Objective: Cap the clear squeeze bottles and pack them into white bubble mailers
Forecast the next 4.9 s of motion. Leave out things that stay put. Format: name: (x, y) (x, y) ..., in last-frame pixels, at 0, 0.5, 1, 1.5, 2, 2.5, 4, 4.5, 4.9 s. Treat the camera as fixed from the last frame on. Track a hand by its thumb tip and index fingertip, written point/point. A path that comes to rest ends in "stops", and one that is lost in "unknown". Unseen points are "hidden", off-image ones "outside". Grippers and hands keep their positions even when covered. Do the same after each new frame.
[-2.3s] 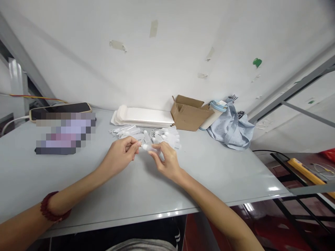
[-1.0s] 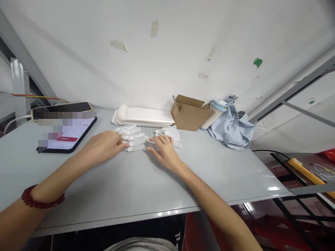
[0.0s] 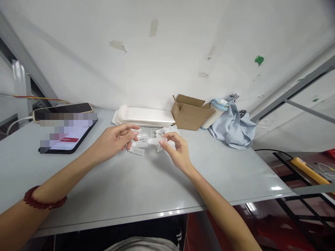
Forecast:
clear squeeze bottle with white cap: (158, 141) (158, 138) (155, 140) (154, 140) (152, 142) (150, 144) (145, 143) (139, 147) (139, 147)
left hand: (140, 133)/(141, 131) (141, 139)/(142, 140) (140, 138)/(141, 135) (139, 137)/(139, 134) (140, 135)/(138, 133) (143, 139)/(141, 136) (137, 139)/(134, 145) (121, 143)/(113, 149) unknown
right hand: (161, 140)/(162, 139) (164, 137)/(165, 136) (161, 141)/(161, 139) (159, 141)/(160, 139) (157, 146)/(161, 145) (156, 147)/(160, 147) (158, 143)/(160, 137) (154, 151)/(153, 147) (158, 148)/(153, 147)

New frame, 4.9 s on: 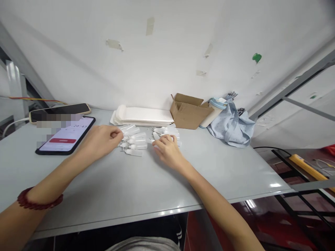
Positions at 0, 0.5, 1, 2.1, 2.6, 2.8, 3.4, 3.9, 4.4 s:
clear squeeze bottle with white cap: hidden (158, 145) (155, 148) (154, 151) stops
right hand: (157, 147)/(152, 146) (155, 146)/(155, 145) (152, 151)/(153, 149) (150, 153)/(151, 152) (150, 154)/(151, 153) stops

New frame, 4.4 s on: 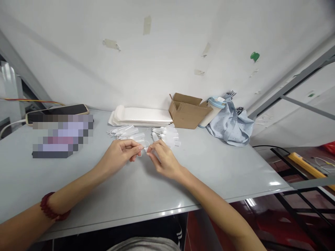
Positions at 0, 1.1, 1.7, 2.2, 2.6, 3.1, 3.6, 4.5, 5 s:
clear squeeze bottle with white cap: (150, 151) (133, 130) (133, 131) (133, 131) hidden hidden hidden hidden hidden
left hand: (146, 146)/(141, 155) (125, 129)/(123, 134) (121, 130)/(119, 129) (125, 130)/(123, 130) (138, 139)/(137, 137) (140, 140)/(138, 144) (140, 141)/(139, 145) (141, 142)/(140, 145) (140, 144)/(140, 147)
right hand: (149, 154)/(148, 154) (149, 149)/(151, 137) (148, 151)/(152, 145) (157, 140)/(154, 138) (161, 137)/(162, 134) (159, 138)/(161, 136) (158, 139)/(160, 137) stops

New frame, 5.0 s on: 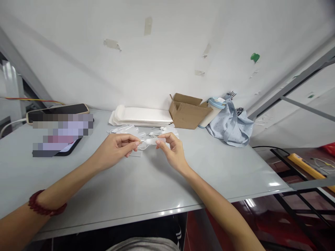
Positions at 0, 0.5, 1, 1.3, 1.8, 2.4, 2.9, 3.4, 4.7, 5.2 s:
clear squeeze bottle with white cap: (153, 142) (153, 144) (152, 145) (151, 144) (129, 126) stops
left hand: (140, 143)/(140, 147) (141, 146)/(140, 150) (142, 147)/(141, 152) (143, 146)/(140, 153) (122, 127)/(119, 134) (123, 129)/(121, 127) (140, 140)/(140, 137) (139, 140)/(139, 143) (140, 144)/(141, 149) (141, 144)/(141, 149)
right hand: (157, 140)/(158, 139) (154, 142)/(156, 142) (154, 143)/(154, 143) (153, 142)/(154, 142) (161, 142)/(160, 138) (161, 145)/(161, 142) (155, 142)/(153, 140) (156, 141)/(153, 144) stops

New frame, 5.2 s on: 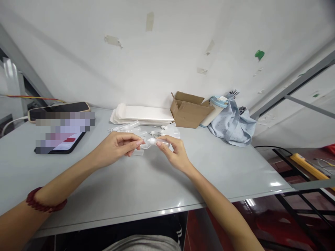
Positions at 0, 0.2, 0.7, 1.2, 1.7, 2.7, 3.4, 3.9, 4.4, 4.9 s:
clear squeeze bottle with white cap: (158, 142) (158, 142) (156, 146) (155, 147) (156, 146) (138, 127) (132, 125) stops
clear squeeze bottle with white cap: hidden hidden hidden hidden hidden hidden (163, 146) (157, 142) (155, 146) (154, 147)
left hand: (142, 142)/(142, 148) (142, 142)/(143, 148) (144, 146)/(143, 152) (144, 149)/(144, 154) (144, 146)/(140, 151) (130, 129)/(127, 135) (127, 128)/(127, 128) (143, 139)/(143, 137) (141, 139)/(140, 145) (142, 142)/(143, 146)
right hand: (156, 142)/(153, 144) (156, 142)/(153, 144) (153, 145)/(151, 147) (151, 148)/(149, 150) (150, 148)/(149, 149) (159, 141)/(160, 139) (163, 150)/(166, 151) (156, 143)/(159, 151) (155, 146)/(160, 155) (156, 146)/(160, 156)

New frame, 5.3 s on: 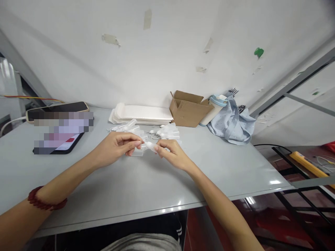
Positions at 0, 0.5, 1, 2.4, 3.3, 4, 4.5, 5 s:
clear squeeze bottle with white cap: (153, 147) (152, 149) (151, 153) (151, 149) (134, 124) (131, 124) stops
clear squeeze bottle with white cap: hidden hidden hidden hidden (166, 136) (161, 134) (158, 140) (156, 142)
left hand: (141, 143)/(143, 146) (142, 146)/(143, 151) (144, 153)/(142, 161) (145, 148)/(141, 154) (124, 124)/(122, 127) (140, 139)/(139, 135) (142, 140)/(141, 145) (143, 140)/(139, 149)
right hand: (154, 146)/(160, 157) (153, 148)/(159, 159) (149, 151)/(159, 160) (148, 148)/(157, 158) (166, 139)/(164, 133) (160, 136)/(159, 134) (157, 140)/(155, 142) (155, 142)/(153, 144)

